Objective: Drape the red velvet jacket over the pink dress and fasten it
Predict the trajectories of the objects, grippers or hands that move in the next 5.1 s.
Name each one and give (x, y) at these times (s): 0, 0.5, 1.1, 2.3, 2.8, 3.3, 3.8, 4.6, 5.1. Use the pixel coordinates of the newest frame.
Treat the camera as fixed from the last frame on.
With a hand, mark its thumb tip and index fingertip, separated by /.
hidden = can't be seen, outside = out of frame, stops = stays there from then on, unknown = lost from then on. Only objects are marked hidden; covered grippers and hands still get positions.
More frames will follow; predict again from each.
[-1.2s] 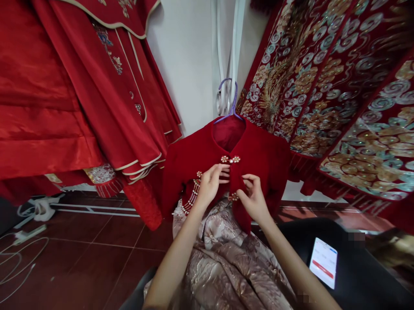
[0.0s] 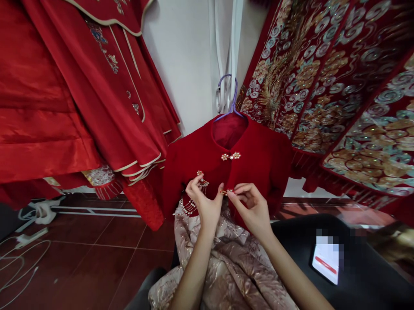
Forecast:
left hand: (221, 186)/(206, 178) (204, 182)/(202, 177) (205, 183)/(204, 178) (205, 207)/(194, 194) (208, 207)/(199, 196) (201, 200)/(200, 195) (203, 201)/(203, 196) (204, 200)/(203, 195) (204, 196)/(204, 192)
right hand: (231, 195)/(236, 194) (211, 180)/(211, 175) (211, 179)/(208, 178) (219, 204)/(221, 202) (217, 206)/(220, 204) (212, 201)/(213, 200) (208, 196)/(208, 196) (208, 195)/(208, 195) (209, 194)/(209, 192)

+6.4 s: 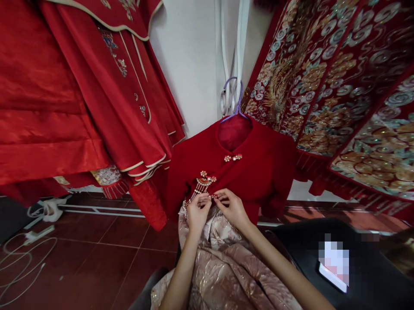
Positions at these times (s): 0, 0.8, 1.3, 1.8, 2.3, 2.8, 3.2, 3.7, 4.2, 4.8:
left hand: (211, 199)/(209, 195) (211, 199)/(210, 199) (211, 199)/(212, 199) (204, 183)/(204, 183) (209, 178)/(209, 175) (207, 174)/(209, 170) (209, 175)/(210, 173) (224, 164)/(225, 167) (236, 157)/(232, 155) (237, 155)/(235, 158)
right hand: (217, 200)/(216, 196) (224, 206)/(221, 202) stops

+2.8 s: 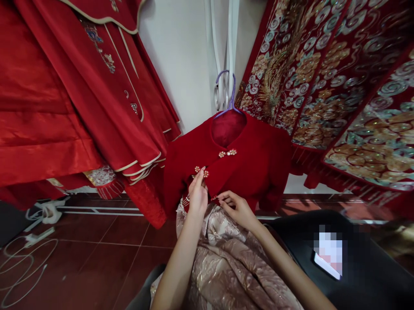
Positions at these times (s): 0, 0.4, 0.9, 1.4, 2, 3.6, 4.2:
red velvet jacket: (228, 164) (228, 165) (230, 164) (232, 165) (233, 163) (267, 207) (188, 203)
pink brocade dress: (221, 259) (221, 259) (221, 259) (221, 259) (221, 259) (221, 259) (229, 239)
purple hanger: (231, 107) (231, 107) (231, 107) (231, 107) (231, 107) (231, 107) (232, 119)
left hand: (203, 172)/(205, 167) (205, 172)/(206, 169) (219, 160)/(220, 163) (231, 153)/(227, 151) (231, 151)/(230, 154) (197, 195)/(196, 193) (193, 140)/(195, 138)
right hand: (221, 201)/(218, 199) (221, 202)/(218, 200) (220, 203)/(219, 202) (222, 202)/(219, 202) (222, 201)/(218, 200) (265, 176)/(268, 181) (272, 130)/(271, 126)

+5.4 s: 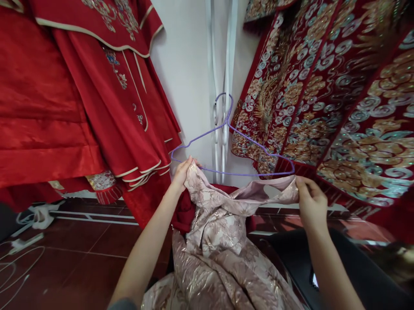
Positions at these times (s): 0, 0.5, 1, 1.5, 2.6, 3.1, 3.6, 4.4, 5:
red velvet jacket: (185, 210) (185, 210) (185, 210) (185, 210) (185, 210) (180, 208) (220, 174) (229, 153) (229, 158)
pink brocade dress: (219, 250) (218, 250) (217, 251) (209, 245) (216, 241) (218, 263) stops
left hand: (193, 156)/(197, 163) (192, 156)/(195, 163) (194, 158)/(199, 163) (165, 159)/(170, 158) (183, 172)/(184, 176) (187, 191)/(184, 193) (181, 172)/(181, 173) (169, 136)/(162, 134) (191, 158)/(189, 156)
right hand: (298, 180)/(295, 179) (302, 168)/(297, 172) (256, 142)/(254, 142) (254, 144)/(252, 145) (261, 165)/(254, 169) unknown

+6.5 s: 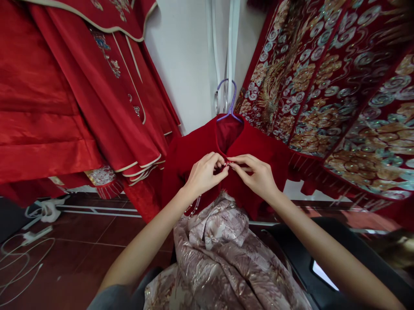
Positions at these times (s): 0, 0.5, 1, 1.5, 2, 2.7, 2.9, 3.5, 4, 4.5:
left hand: (227, 169)/(225, 168) (226, 165)/(225, 167) (217, 174)/(224, 175) (213, 186)/(217, 195) (217, 190)/(208, 187) (202, 181)/(201, 176) (203, 180)/(201, 177) (203, 181)/(202, 178) (206, 208)/(199, 190) (197, 199)/(185, 185)
right hand: (234, 167)/(227, 160) (231, 166)/(232, 147) (237, 187)/(243, 175) (232, 197)/(233, 190) (221, 204)/(225, 201) (209, 180)/(211, 180) (209, 180)/(211, 179) (208, 177)/(210, 179) (230, 196)/(228, 193) (228, 200)/(229, 190)

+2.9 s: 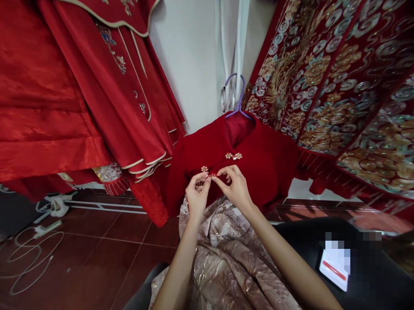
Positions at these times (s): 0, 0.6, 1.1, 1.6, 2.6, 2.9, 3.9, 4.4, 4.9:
smartphone: (334, 266) (334, 266) (334, 266) (334, 266) (334, 266) (334, 266) (334, 266) (323, 254) (318, 248)
left hand: (209, 178)/(207, 174) (209, 178)/(208, 175) (211, 205)/(204, 188) (202, 197)/(190, 183) (204, 195)/(204, 195) (205, 194)/(204, 193) (205, 197)/(205, 196) (196, 199)/(196, 197) (201, 204)/(202, 202)
right hand: (215, 177)/(217, 177) (214, 175)/(216, 176) (236, 194)/(234, 190) (234, 198)/(235, 188) (216, 197)/(214, 194) (214, 193)/(212, 191) (260, 190)/(255, 190) unknown

